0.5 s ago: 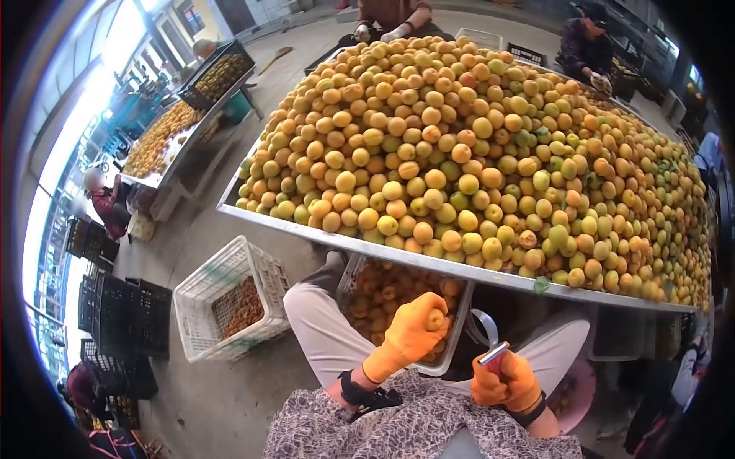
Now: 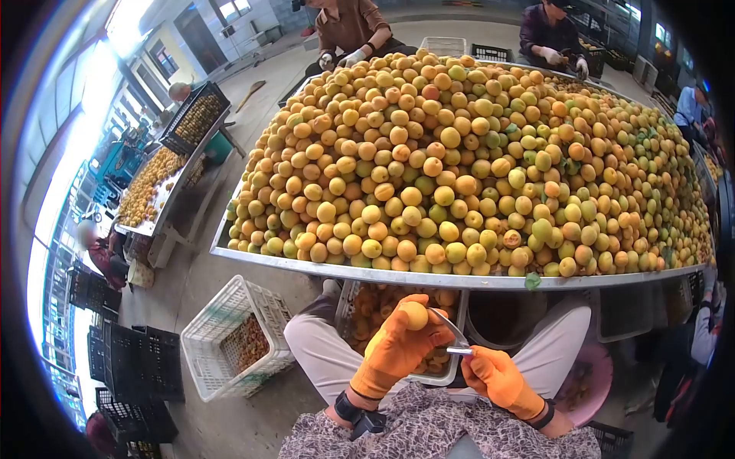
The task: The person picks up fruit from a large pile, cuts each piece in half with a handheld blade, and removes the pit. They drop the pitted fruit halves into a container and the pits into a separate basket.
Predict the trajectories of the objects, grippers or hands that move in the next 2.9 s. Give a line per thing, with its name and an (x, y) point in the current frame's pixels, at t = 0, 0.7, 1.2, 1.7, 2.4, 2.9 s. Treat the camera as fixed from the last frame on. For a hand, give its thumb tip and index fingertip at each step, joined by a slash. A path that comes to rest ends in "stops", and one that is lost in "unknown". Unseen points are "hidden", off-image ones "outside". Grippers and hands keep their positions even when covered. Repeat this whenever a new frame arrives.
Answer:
yellow apricot: (413, 316) (433, 322) (437, 332) (443, 345) (453, 349) (456, 353)
curved pitting knife: (462, 344) (451, 344) (453, 349) (466, 362) (474, 362) (481, 366)
left hand: (398, 316)/(427, 299) (405, 332)/(441, 299) (427, 347)/(446, 306) (436, 367)/(460, 318) (443, 365)/(469, 328) (455, 378)/(474, 331)
right hand: (475, 357)/(465, 374) (462, 358)/(449, 379) (454, 364)/(442, 366) (465, 372)/(447, 362) (473, 370)/(469, 371) (478, 368)/(475, 370)

